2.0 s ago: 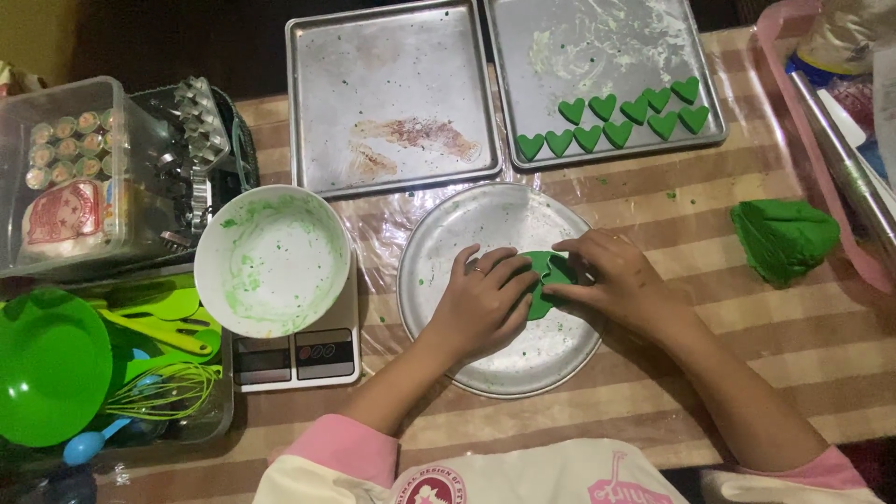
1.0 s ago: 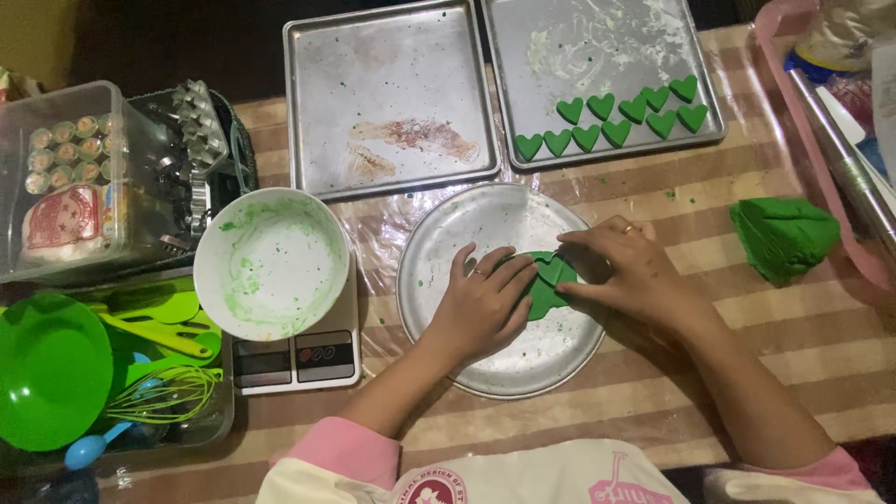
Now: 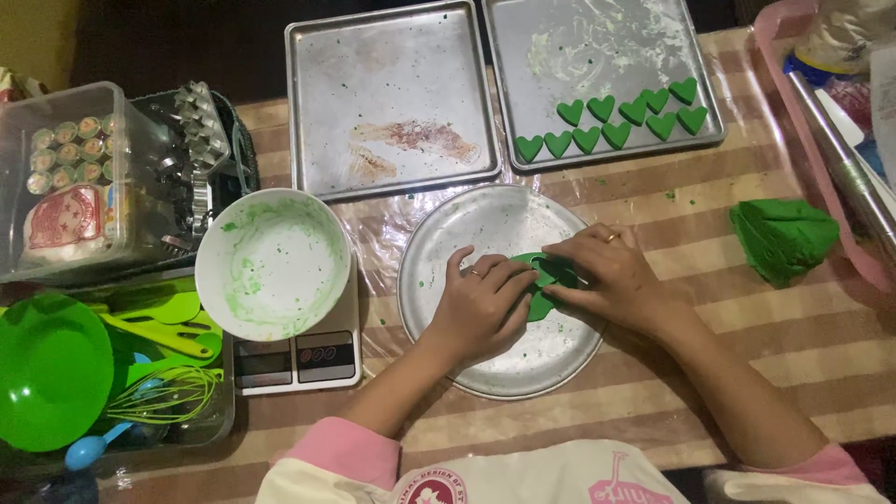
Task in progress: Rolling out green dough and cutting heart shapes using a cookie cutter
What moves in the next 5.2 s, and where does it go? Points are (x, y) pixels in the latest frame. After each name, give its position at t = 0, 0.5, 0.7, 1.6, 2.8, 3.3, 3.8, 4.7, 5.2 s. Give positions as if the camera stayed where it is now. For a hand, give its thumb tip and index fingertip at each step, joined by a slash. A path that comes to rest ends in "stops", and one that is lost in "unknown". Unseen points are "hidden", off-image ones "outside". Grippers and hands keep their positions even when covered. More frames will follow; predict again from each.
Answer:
left hand: (528, 294)/(536, 275) (530, 296)/(535, 274) (535, 303)/(544, 282) (535, 305)/(549, 275) (547, 311)/(552, 285) (549, 314)/(550, 285) (549, 314)/(551, 274) stops
right hand: (545, 289)/(543, 249) (560, 276)/(555, 246) (565, 273)/(559, 246) (573, 270)/(569, 262) (566, 265)/(565, 248) (564, 268)/(563, 249) (554, 283)/(555, 265) (554, 284)/(552, 264) (563, 281)/(562, 265)

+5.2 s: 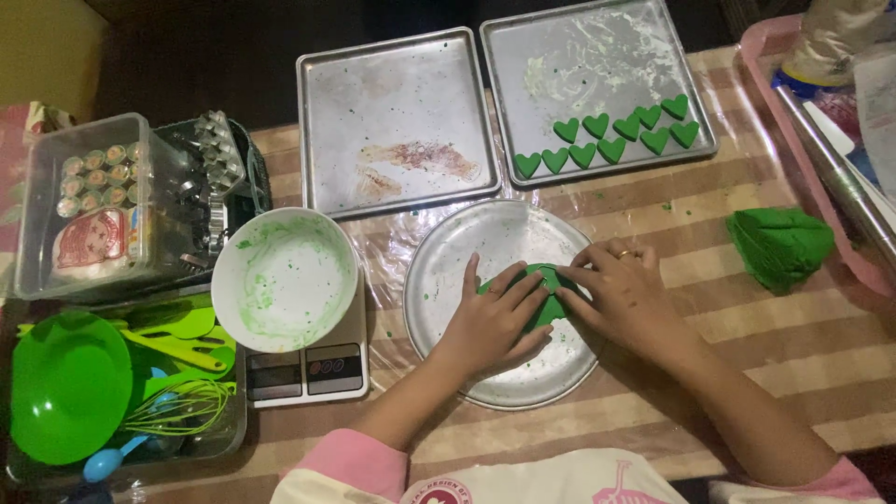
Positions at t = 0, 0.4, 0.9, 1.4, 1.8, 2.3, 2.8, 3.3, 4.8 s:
left hand: (551, 328)/(546, 289) (550, 325)/(549, 294) (553, 325)/(550, 293) (556, 329)/(558, 287) (553, 326)/(557, 289) (556, 333)/(560, 289) (553, 331)/(553, 282) (545, 320)/(524, 265) (545, 318)/(524, 264)
right hand: (563, 291)/(562, 276) (572, 301)/(567, 290) (576, 305)/(567, 288) (580, 310)/(571, 291) (575, 309)/(572, 296) (571, 321)/(569, 300) (580, 276)/(577, 255) (565, 257)/(556, 249) (560, 290)/(567, 288)

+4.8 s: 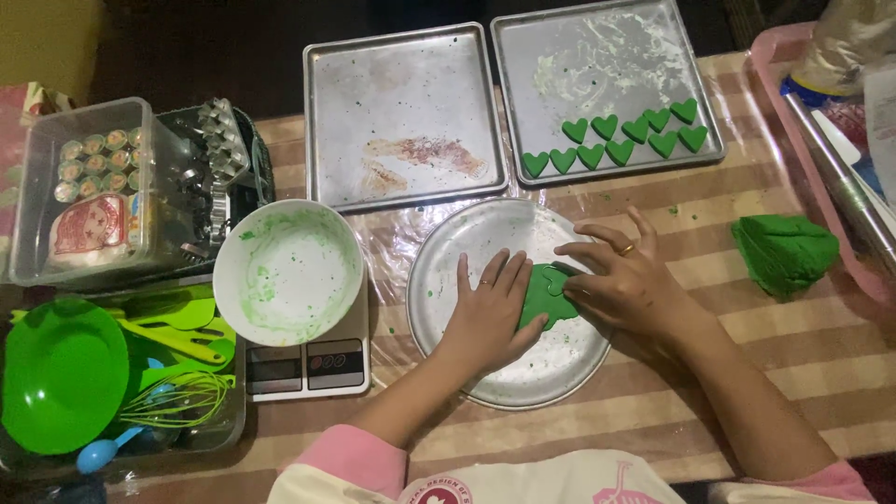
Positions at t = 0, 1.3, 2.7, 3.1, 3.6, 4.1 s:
left hand: (548, 318)/(528, 264) (547, 319)/(528, 265) (546, 319)/(553, 285) (551, 319)/(552, 289) (552, 322)/(554, 286) (553, 324)/(555, 294)

